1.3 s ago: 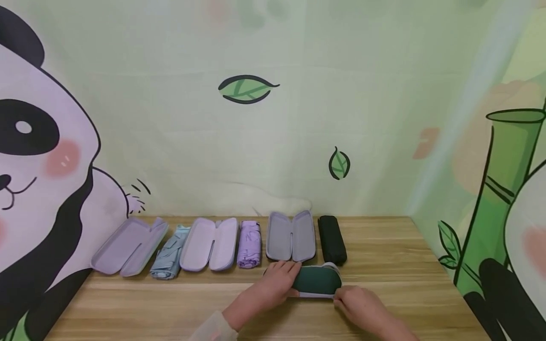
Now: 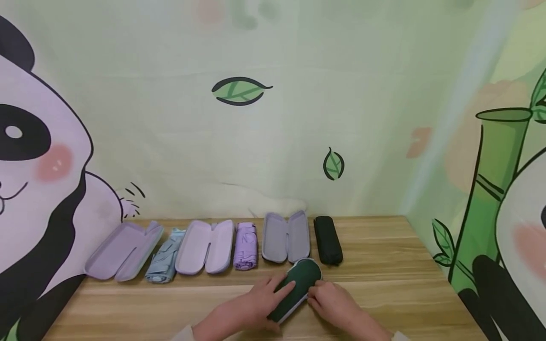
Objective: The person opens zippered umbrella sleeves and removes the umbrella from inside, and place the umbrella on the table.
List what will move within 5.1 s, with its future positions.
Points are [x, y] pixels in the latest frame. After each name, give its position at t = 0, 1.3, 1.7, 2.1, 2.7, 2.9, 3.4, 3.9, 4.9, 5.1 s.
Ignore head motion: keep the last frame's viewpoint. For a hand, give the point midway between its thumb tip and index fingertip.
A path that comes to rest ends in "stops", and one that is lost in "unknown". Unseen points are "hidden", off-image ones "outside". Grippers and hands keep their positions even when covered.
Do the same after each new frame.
dark green zippered umbrella case: [290, 293] [287, 301] [289, 301] [292, 301] [291, 303] [291, 303] [292, 302] [300, 303] [294, 285] [294, 283]
left hand: [285, 295] [280, 271] [281, 269] [286, 269] [286, 269] [286, 268] [295, 276] [299, 291] [290, 272] [289, 272]
right hand: [304, 291] [295, 277] [297, 278] [301, 279] [305, 300] [307, 310] [307, 307] [318, 289] [327, 274] [329, 277]

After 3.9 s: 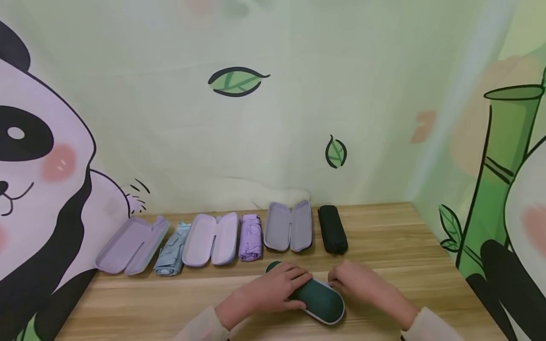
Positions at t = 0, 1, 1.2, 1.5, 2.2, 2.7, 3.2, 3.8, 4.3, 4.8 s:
dark green zippered umbrella case: [305, 292] [300, 274] stops
left hand: [304, 279] [295, 262] [294, 261] [294, 260] [285, 257] stops
right hand: [323, 278] [332, 263] [334, 265] [333, 274] [334, 274] [331, 277] [330, 272] [315, 282] [289, 285] [291, 282]

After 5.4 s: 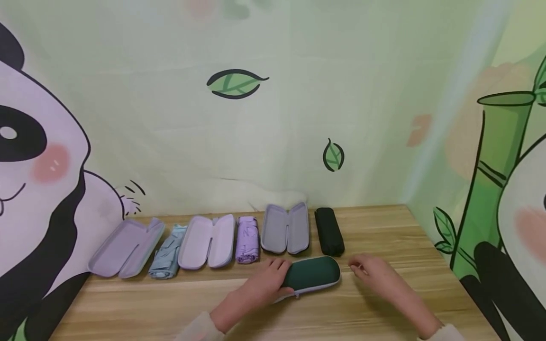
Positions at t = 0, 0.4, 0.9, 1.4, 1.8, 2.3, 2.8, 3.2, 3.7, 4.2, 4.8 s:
dark green zippered umbrella case: [302, 278] [336, 284] [370, 306] [372, 302] [385, 268] [384, 248] [384, 244] [382, 243] [378, 240] [378, 236] [376, 235]
dark green folded umbrella: hidden hidden hidden hidden hidden [392, 249] [392, 242] [392, 242] [392, 242] [391, 234] [389, 232]
left hand: [289, 268] [318, 277] [356, 286] [387, 332] [386, 288] [375, 261] [366, 252] [367, 259] [364, 245] stops
right hand: [341, 259] [357, 255] [376, 255] [380, 259] [388, 255] [392, 249] [392, 250] [392, 250] [385, 243] [382, 234] [379, 224]

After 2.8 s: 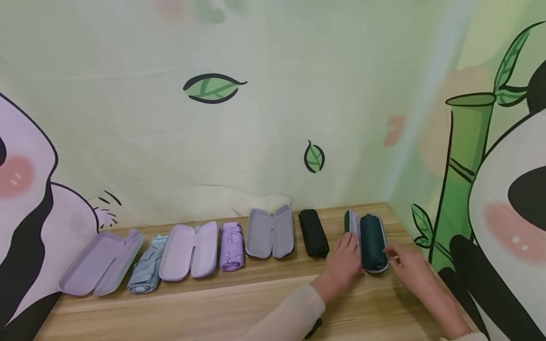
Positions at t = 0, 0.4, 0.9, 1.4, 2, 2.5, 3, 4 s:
dark green zippered umbrella case: [367, 242] [365, 242] [362, 239] [361, 235] [359, 234] [357, 231] [357, 230] [357, 227]
dark green folded umbrella: [373, 242] [373, 242] [373, 242] [373, 233] [372, 231] [370, 228] [369, 227] [382, 220]
left hand: [350, 251] [351, 258] [348, 244] [350, 244] [349, 242] [348, 240] stops
right hand: [374, 248] [374, 248] [367, 241] [365, 233] [361, 223] [361, 219] [361, 219] [372, 210]

